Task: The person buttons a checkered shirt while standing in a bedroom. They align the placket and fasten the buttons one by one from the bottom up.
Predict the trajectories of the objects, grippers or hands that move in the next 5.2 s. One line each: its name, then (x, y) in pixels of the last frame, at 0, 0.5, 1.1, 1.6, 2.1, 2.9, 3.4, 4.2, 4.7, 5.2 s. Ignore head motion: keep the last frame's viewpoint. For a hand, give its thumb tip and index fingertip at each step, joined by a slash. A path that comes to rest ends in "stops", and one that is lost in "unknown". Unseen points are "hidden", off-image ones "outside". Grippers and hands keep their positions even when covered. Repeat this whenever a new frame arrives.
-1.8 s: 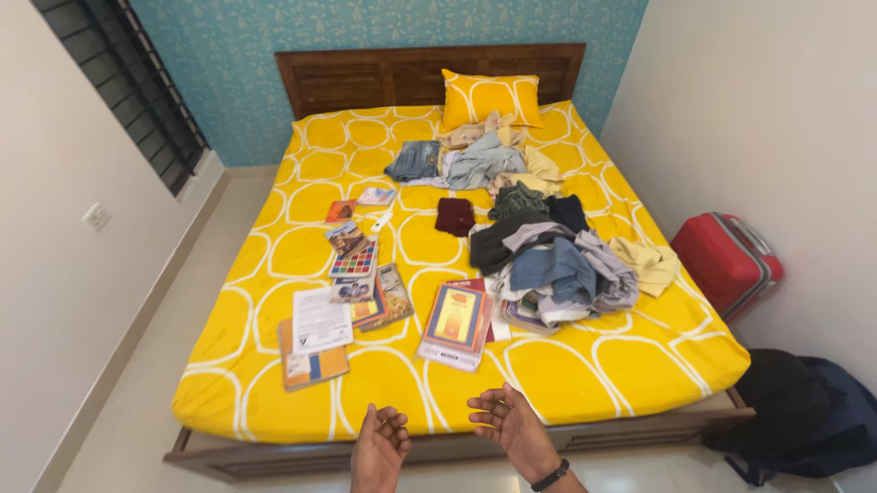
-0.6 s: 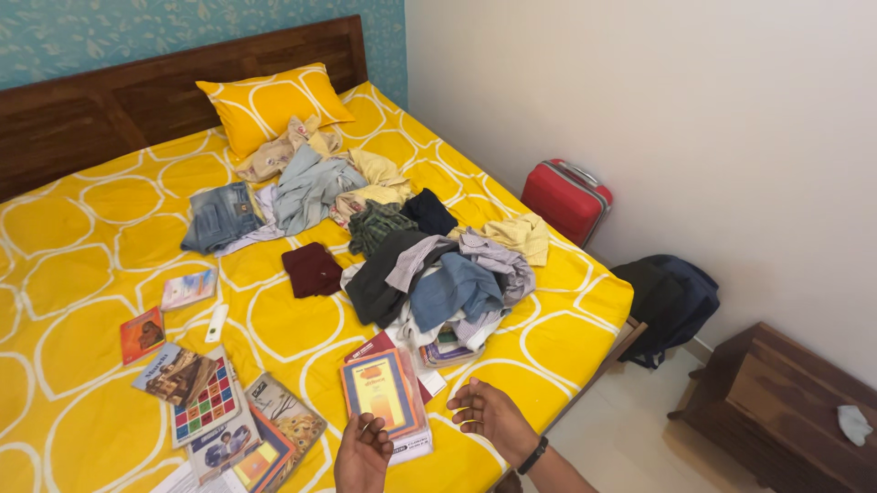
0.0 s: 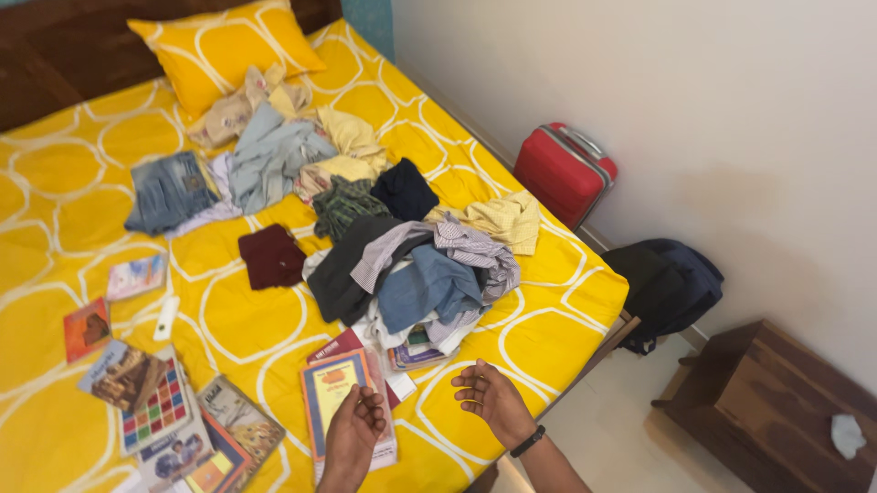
checkered shirt with white collar: (477, 255) (477, 255) (477, 255) (477, 255) (465, 239) (398, 229) (442, 260) (309, 385) (328, 454) (381, 447)
blue garment: (426, 288) (426, 288) (426, 288) (426, 288) (426, 288) (363, 311) (336, 293) stops
dark gray garment: (345, 270) (345, 270) (345, 270) (345, 270) (345, 270) (398, 289) (369, 263) stops
left hand: (353, 392)/(367, 396) (396, 352)/(407, 358) (411, 336)/(421, 343) (393, 361)/(399, 363) (395, 350)/(401, 353) (443, 290)/(415, 269) (509, 305)/(485, 278) (17, 462)/outside (256, 482)/(251, 461) (318, 427)/(327, 418)
right hand: (484, 364)/(468, 376) (519, 320)/(508, 329) (482, 337)/(474, 340) (449, 342)/(444, 340) (442, 331)/(438, 319) (479, 232)/(460, 178) (544, 279)/(514, 179) (374, 401)/(361, 358) (306, 467)/(296, 463) (341, 439)/(336, 431)

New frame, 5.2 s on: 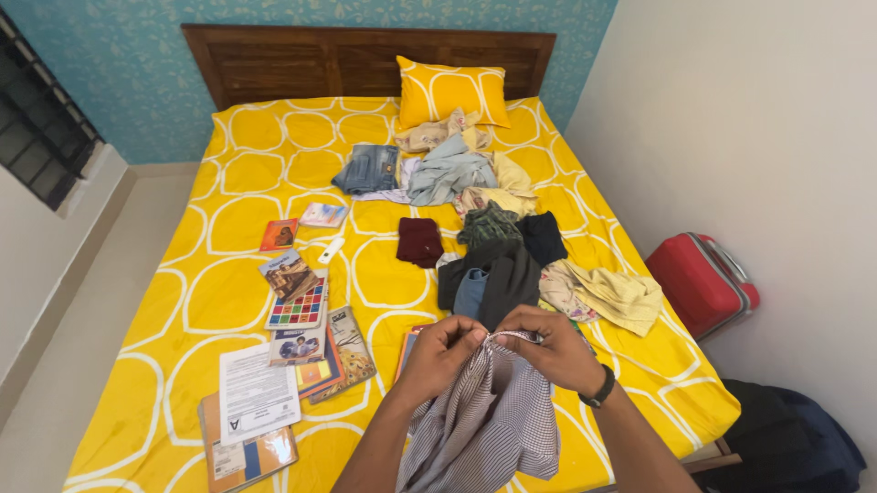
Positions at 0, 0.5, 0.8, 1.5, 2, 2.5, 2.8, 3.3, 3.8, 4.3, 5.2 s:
checkered shirt with white collar: (482, 411) (495, 423) (499, 425) (495, 425) (501, 431) (511, 423) (501, 426) (501, 425) (496, 415) (503, 424) (515, 436)
left hand: (479, 335)/(484, 336) (515, 342)/(516, 336) (527, 350)/(525, 341) (516, 355)/(514, 348) (521, 359)/(518, 347) (514, 374)/(510, 363) (513, 402)/(510, 388) (523, 353)/(521, 338) (515, 326)/(513, 313) (522, 332)/(520, 319) (528, 371)/(524, 365)
right hand: (501, 344)/(498, 338) (526, 357)/(521, 354) (529, 349)/(526, 349) (522, 353)/(520, 347) (527, 359)/(521, 350) (521, 377)/(520, 365) (510, 402)/(511, 386) (525, 357)/(523, 345) (524, 332)/(522, 316) (534, 334)/(531, 322) (542, 359)/(543, 346)

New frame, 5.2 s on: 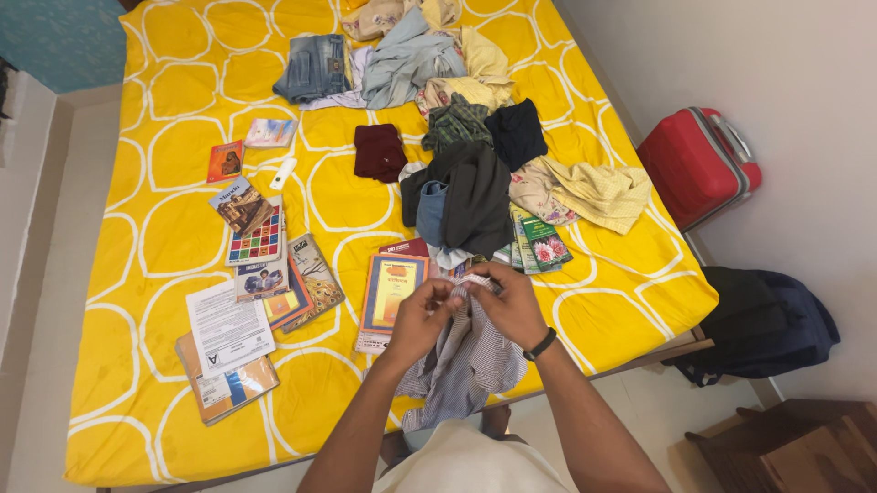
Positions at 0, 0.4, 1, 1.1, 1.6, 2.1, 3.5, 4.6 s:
checkered shirt with white collar: (463, 353) (465, 342) (443, 357) (442, 357) (450, 364) (441, 369) (440, 373) (439, 362)
left hand: (458, 300)/(455, 293) (447, 299)/(446, 295) (442, 303)/(440, 296) (440, 302)/(441, 297) (445, 307)/(445, 301) (450, 310)/(451, 304) (434, 312)/(438, 309) (425, 304)/(430, 300)
right hand: (470, 288)/(471, 274) (503, 271)/(508, 251) (466, 308)/(463, 302) (465, 314)/(460, 307) (458, 316)/(460, 311) (460, 314)/(465, 303) (448, 323)/(451, 310) (457, 298)/(463, 292)

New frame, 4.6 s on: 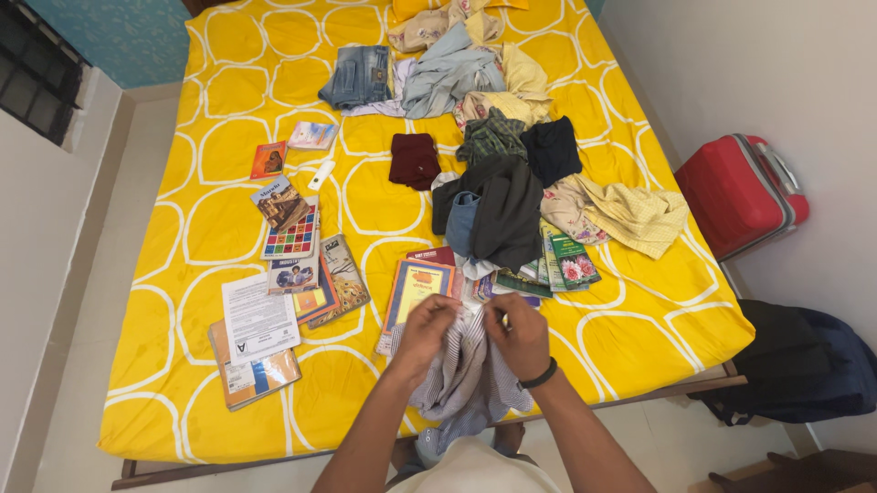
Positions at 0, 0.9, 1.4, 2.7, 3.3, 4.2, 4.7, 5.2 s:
left hand: (452, 311)/(457, 307) (455, 291)/(458, 287) (456, 291)/(457, 288) (435, 316)/(431, 312) (472, 332)/(464, 315) (456, 312)/(457, 313) (460, 322)/(457, 323) (439, 313)/(430, 312)
right hand: (486, 308)/(492, 303) (470, 311)/(469, 310) (467, 319)/(465, 315) (485, 339)/(491, 339) (485, 326)/(493, 327) (476, 332)/(472, 326) (491, 323)/(489, 324) (492, 332)/(498, 332)

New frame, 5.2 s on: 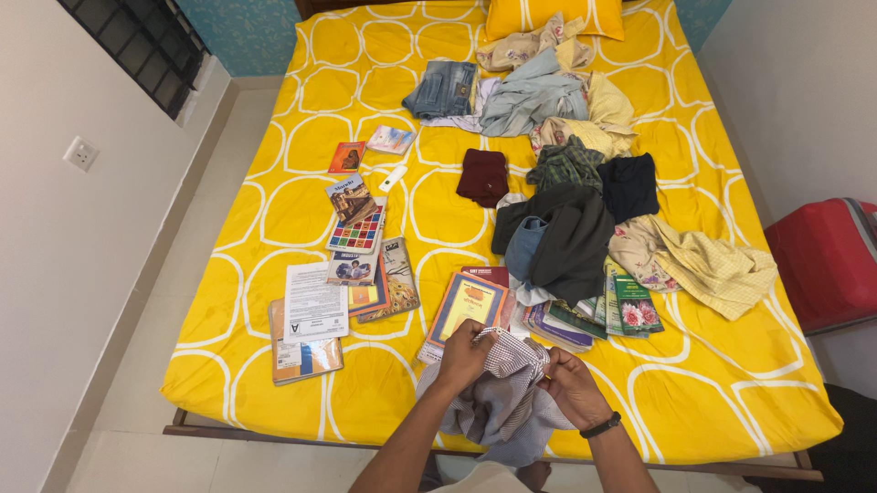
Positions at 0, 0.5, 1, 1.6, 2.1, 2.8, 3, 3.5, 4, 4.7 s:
checkered shirt with white collar: (504, 390) (512, 386) (512, 385) (510, 375) (527, 387) (535, 400) (550, 403) (525, 399) (524, 403) (521, 395)
left hand: (494, 335)/(485, 332) (497, 331)/(491, 329) (493, 330)/(490, 328) (440, 315)/(434, 313) (498, 343)/(506, 334) (534, 368)/(531, 366) (557, 399)/(538, 387) (528, 355)/(527, 352) (531, 357)/(529, 356) (531, 365)/(522, 357)
right hand: (546, 365)/(552, 366) (565, 348)/(570, 359) (565, 351)/(567, 353) (622, 348)/(622, 345) (572, 337)/(574, 336) (562, 336)/(564, 333) (557, 332)/(555, 327) (536, 352)/(539, 346) (539, 352)/(544, 345) (544, 360)/(548, 360)

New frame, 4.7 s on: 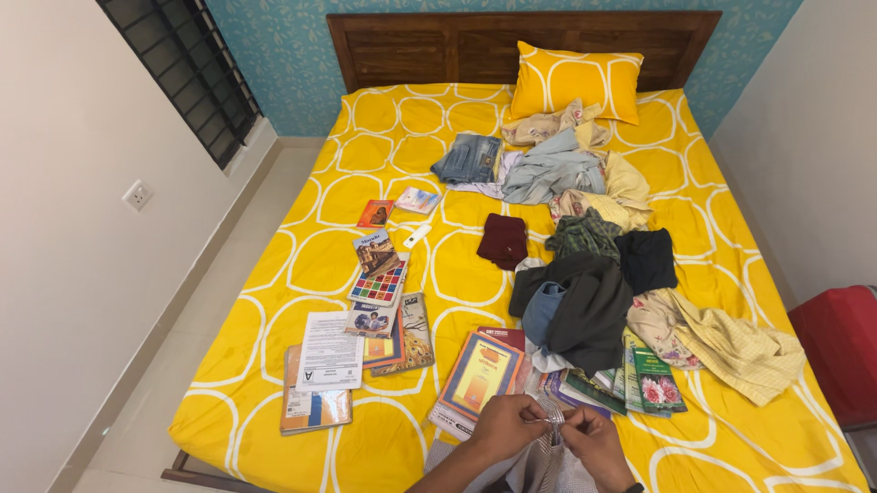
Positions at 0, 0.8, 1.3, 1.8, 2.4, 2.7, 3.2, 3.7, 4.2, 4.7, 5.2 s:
left hand: (549, 429)/(540, 420) (541, 405)/(537, 401) (543, 410)/(542, 401) (547, 421)/(551, 411) (553, 439)/(549, 425) (546, 444)/(541, 424) (544, 433)/(539, 427) (537, 426)/(530, 421) (540, 424)/(535, 421) (547, 443)/(543, 436) (558, 446)/(558, 443)
right hand: (562, 428)/(567, 428) (553, 422)/(549, 421) (555, 432)/(555, 413) (560, 430)/(559, 406) (560, 423)/(557, 418) (560, 423)/(557, 418) (560, 431)/(560, 423) (567, 423)/(567, 423) (573, 424)/(579, 427) (579, 423)/(582, 433) (578, 437)/(577, 440)

